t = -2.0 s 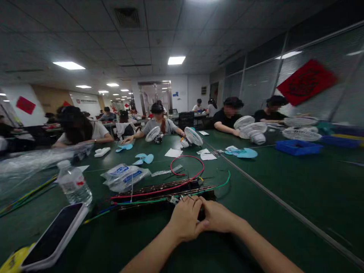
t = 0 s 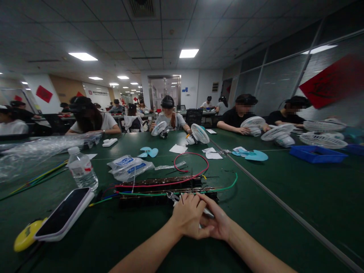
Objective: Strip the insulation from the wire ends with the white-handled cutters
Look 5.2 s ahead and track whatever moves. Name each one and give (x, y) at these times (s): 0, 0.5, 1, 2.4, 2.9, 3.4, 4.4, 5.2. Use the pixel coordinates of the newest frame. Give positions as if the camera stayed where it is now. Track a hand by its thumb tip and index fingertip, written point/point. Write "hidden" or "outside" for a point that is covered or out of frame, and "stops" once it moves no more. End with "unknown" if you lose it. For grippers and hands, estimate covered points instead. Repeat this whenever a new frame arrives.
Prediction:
white-handled cutters: (182, 206) (184, 204) (185, 205) (180, 208) (181, 206) (185, 207) (194, 206) (198, 202)
left hand: (213, 228)/(204, 207) (211, 226)/(203, 208) (209, 225)/(203, 210) (206, 225)/(202, 212) (207, 227)/(206, 216) (209, 245)/(199, 240) (165, 186)/(165, 181) (177, 185)/(180, 190)
right hand: (197, 194)/(195, 201) (196, 196)/(194, 203) (196, 195)/(195, 204) (192, 197)/(190, 207) (193, 196)/(193, 205) (196, 211)/(195, 214) (213, 216)/(207, 210) (208, 209)/(200, 201)

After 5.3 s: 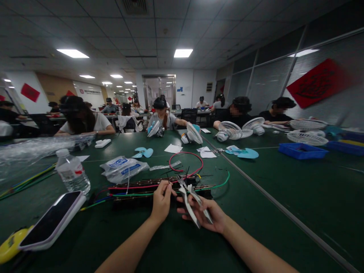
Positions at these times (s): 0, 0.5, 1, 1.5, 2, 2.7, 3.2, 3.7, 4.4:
white-handled cutters: (191, 201) (191, 204) (192, 205) (189, 205) (182, 210) (183, 198) (183, 198) (180, 200) (177, 206)
left hand: (171, 184)/(174, 186) (171, 182)/(173, 180) (173, 182)/(174, 184) (175, 186)/(176, 187) (173, 199)/(176, 203) (166, 196)/(170, 195) (170, 200)/(172, 201) (163, 192)/(167, 203) (162, 193)/(161, 204)
right hand: (200, 209)/(192, 200) (194, 207)/(191, 204) (194, 207)/(193, 206) (190, 201)/(182, 198) (182, 206)/(185, 207) (186, 215)/(184, 201) (186, 213)/(183, 200) (186, 215)/(182, 198) (185, 222)/(179, 202)

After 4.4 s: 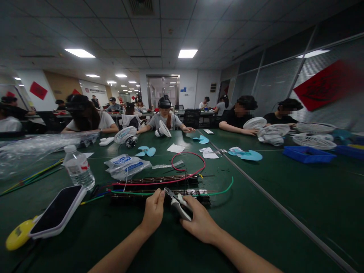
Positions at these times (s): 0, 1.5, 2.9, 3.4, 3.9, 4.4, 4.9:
right hand: (186, 220)/(180, 201) (186, 214)/(181, 205) (182, 222)/(179, 200) (183, 221)/(179, 198) (184, 220)/(180, 199) (184, 217)/(180, 199) (184, 219)/(176, 208)

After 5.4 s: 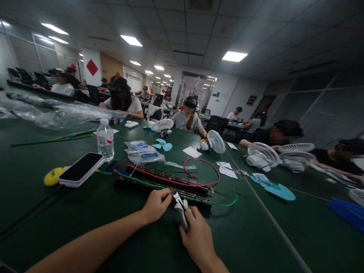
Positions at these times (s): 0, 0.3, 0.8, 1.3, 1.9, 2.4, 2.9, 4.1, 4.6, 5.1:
left hand: (172, 194)/(171, 202) (172, 194)/(171, 202) (172, 192)/(171, 201) (172, 193)/(170, 202) (174, 193)/(173, 202) (173, 194)/(171, 202) (172, 193)/(171, 202) (173, 194)/(170, 203) (173, 193)/(170, 203) (171, 185)/(174, 190)
right hand: (186, 226)/(182, 215) (186, 226)/(181, 214) (187, 227)/(181, 216) (188, 225)/(182, 218) (189, 228)/(180, 207) (188, 227)/(182, 214) (184, 222)/(185, 207) (189, 225)/(187, 216) (189, 223)/(187, 214) (190, 222)/(192, 216)

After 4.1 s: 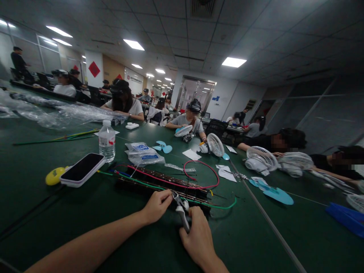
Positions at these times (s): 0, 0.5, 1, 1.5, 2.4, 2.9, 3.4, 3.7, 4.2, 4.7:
white-handled cutters: (183, 209) (183, 210) (187, 207) (192, 208) (190, 208) (188, 208) stops
left hand: (173, 195)/(170, 204) (174, 195)/(170, 204) (171, 186)/(174, 191) (168, 227)/(173, 244) (171, 216)/(177, 220) (174, 202)/(177, 203) (174, 196)/(178, 195) (175, 197)/(180, 196) (175, 197)/(179, 199) (173, 198)/(178, 200)
right hand: (188, 226)/(187, 217) (189, 225)/(187, 216) (190, 223)/(192, 218) (194, 223)/(198, 218) (193, 223)/(196, 219) (191, 225)/(192, 223) (191, 226)/(186, 216) stops

